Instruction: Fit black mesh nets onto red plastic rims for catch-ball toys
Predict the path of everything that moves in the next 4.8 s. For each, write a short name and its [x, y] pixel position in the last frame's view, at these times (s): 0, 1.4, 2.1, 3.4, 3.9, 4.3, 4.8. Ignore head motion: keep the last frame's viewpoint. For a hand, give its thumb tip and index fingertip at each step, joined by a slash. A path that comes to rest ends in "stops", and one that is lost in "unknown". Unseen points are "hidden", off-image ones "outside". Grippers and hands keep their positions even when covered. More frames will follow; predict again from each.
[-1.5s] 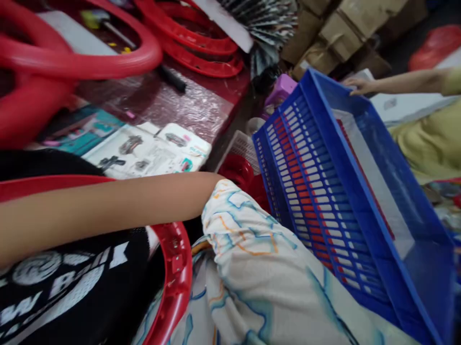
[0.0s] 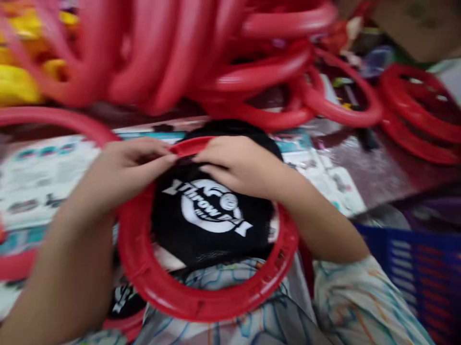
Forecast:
red plastic rim: [207, 230] [185, 227] [181, 229] [188, 231] [183, 229] [182, 234] [199, 221]
black mesh net with Throw Ball logo: [212, 211] [193, 206] [192, 205] [199, 204] [192, 204] [191, 209] [198, 206]
left hand: [174, 153]/[172, 162] [165, 150]/[167, 161] [160, 161]/[181, 144] [173, 159]/[199, 153] [158, 160]/[185, 134] [166, 153]/[175, 149] [186, 169]/[202, 154]
right hand: [195, 164]/[183, 163] [198, 158]/[190, 149] [204, 150]/[195, 144] [212, 145]/[203, 141] [205, 148]/[197, 141] [207, 151]/[194, 147] [217, 148]/[202, 146]

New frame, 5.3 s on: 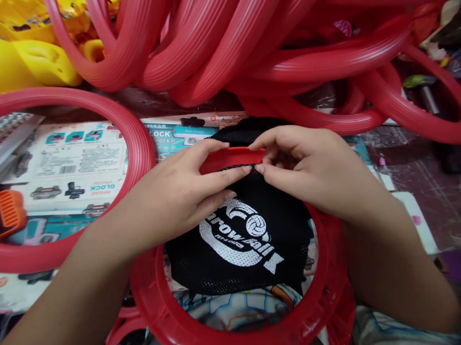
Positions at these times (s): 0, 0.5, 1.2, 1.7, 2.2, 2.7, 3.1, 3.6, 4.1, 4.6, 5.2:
red plastic rim: [238, 254] [237, 254] [235, 264] [243, 261] [242, 259] [239, 259] [233, 249] [237, 257] [236, 252] [233, 253] [225, 237]
black mesh net with Throw Ball logo: [236, 231] [236, 232] [233, 242] [234, 236] [234, 234] [232, 234] [226, 228] [228, 230] [229, 228] [228, 228] [221, 221]
left hand: [228, 187]/[247, 167] [232, 190]/[244, 166] [204, 176]/[224, 124] [246, 170]/[245, 167] [248, 170]/[239, 172] [241, 165]/[234, 169] [216, 155]/[212, 153] [248, 163]/[239, 168] [241, 160]/[227, 170] [235, 161]/[226, 167] [213, 140]/[202, 149]
right hand: [269, 163]/[250, 157] [267, 163]/[249, 155] [263, 169]/[257, 177] [260, 167]/[254, 176] [262, 163]/[259, 172] [265, 160]/[261, 170] [254, 166]/[258, 166] [260, 164]/[256, 175] [262, 161]/[256, 172] [258, 161]/[261, 176] [252, 161]/[265, 156]

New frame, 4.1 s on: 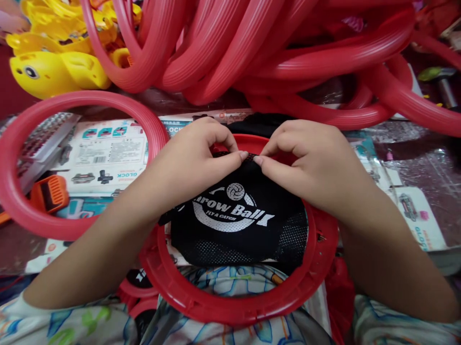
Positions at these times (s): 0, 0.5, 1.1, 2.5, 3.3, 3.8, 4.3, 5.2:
red plastic rim: [239, 231] [237, 232] [230, 218] [230, 233] [222, 210] [233, 224] [237, 227] [242, 228]
black mesh net with Throw Ball logo: [234, 211] [233, 211] [227, 204] [224, 212] [214, 201] [223, 207] [229, 213] [229, 214]
left hand: [246, 151]/[234, 160] [241, 152]/[232, 158] [221, 132]/[212, 141] [235, 152]/[228, 160] [208, 126]/[202, 131] [215, 153]/[213, 153] [234, 165]/[227, 155] [235, 155]/[231, 158]
right hand: [265, 152]/[260, 163] [261, 152]/[264, 167] [256, 152]/[268, 148] [254, 151]/[260, 162] [252, 160]/[263, 160] [250, 165]/[265, 149] [252, 158]/[266, 149] [255, 155]/[262, 160]

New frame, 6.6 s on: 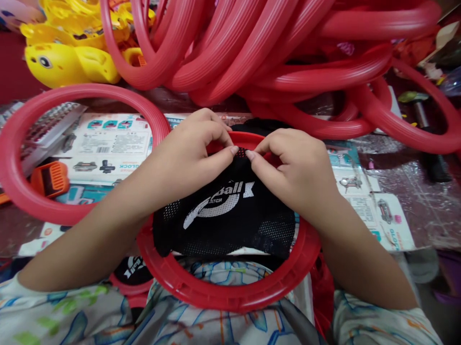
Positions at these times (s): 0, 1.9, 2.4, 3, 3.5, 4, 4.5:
red plastic rim: [228, 222] [223, 221] [221, 212] [216, 216] stops
black mesh net with Throw Ball logo: [223, 206] [210, 220] [206, 223] [207, 222] [208, 221] [206, 220] [211, 219]
right hand: [252, 149]/[254, 162] [222, 209]/[222, 204] [252, 209]/[231, 195] [253, 178]/[233, 173] [252, 179]/[233, 178] [247, 176]/[227, 173] [264, 162]/[241, 155]

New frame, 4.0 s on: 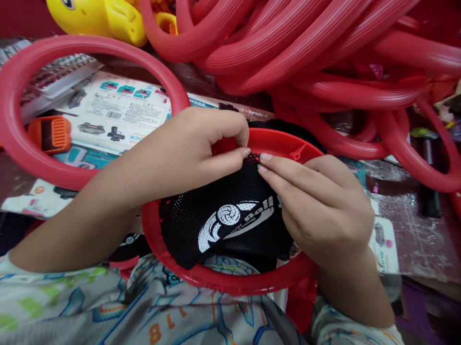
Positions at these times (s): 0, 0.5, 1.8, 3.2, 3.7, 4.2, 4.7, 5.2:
red plastic rim: [236, 212] [240, 213] [239, 214] [245, 218] [255, 224] [243, 217] [234, 216] [232, 215]
black mesh net with Throw Ball logo: [227, 213] [234, 214] [235, 214] [227, 214] [236, 219] [231, 215] [224, 213] [223, 213]
left hand: [247, 146]/[237, 156] [250, 161]/[263, 147] [240, 164]/[277, 159] [244, 150]/[260, 122] [259, 156]/[278, 142] [258, 153]/[253, 157] [258, 147]/[251, 154] [255, 144]/[249, 153]
right hand: [278, 178]/[257, 170] [298, 167]/[284, 155] [306, 157]/[284, 152] [250, 212]/[251, 204] [259, 201]/[250, 208] [284, 181]/[263, 177] [285, 175]/[270, 158] [279, 173]/[267, 157]

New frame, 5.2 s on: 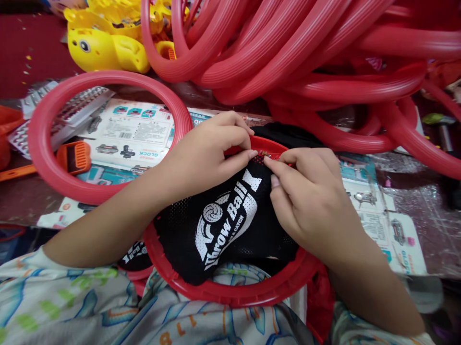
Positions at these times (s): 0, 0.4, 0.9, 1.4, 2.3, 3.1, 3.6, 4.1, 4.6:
red plastic rim: [234, 220] [233, 222] [234, 220] [234, 220] [235, 205] [237, 223] [236, 223] [226, 219] [225, 221]
black mesh net with Throw Ball logo: [225, 218] [225, 221] [226, 219] [228, 220] [223, 203] [219, 222] [222, 223] [216, 222] [215, 224]
left hand: [250, 150]/[246, 159] [250, 152]/[246, 161] [249, 154]/[244, 164] [248, 155]/[243, 163] [235, 131]/[228, 136] [249, 134]/[226, 142] [250, 146]/[254, 142] [234, 164]/[246, 160] [236, 160]/[229, 154]
right hand: [275, 176]/[264, 162] [279, 175]/[263, 165] [289, 169]/[278, 136] [286, 162]/[280, 135] [274, 185]/[269, 185] [233, 208]/[235, 191] [279, 186]/[265, 157] [272, 186]/[258, 172] [289, 184]/[261, 186]

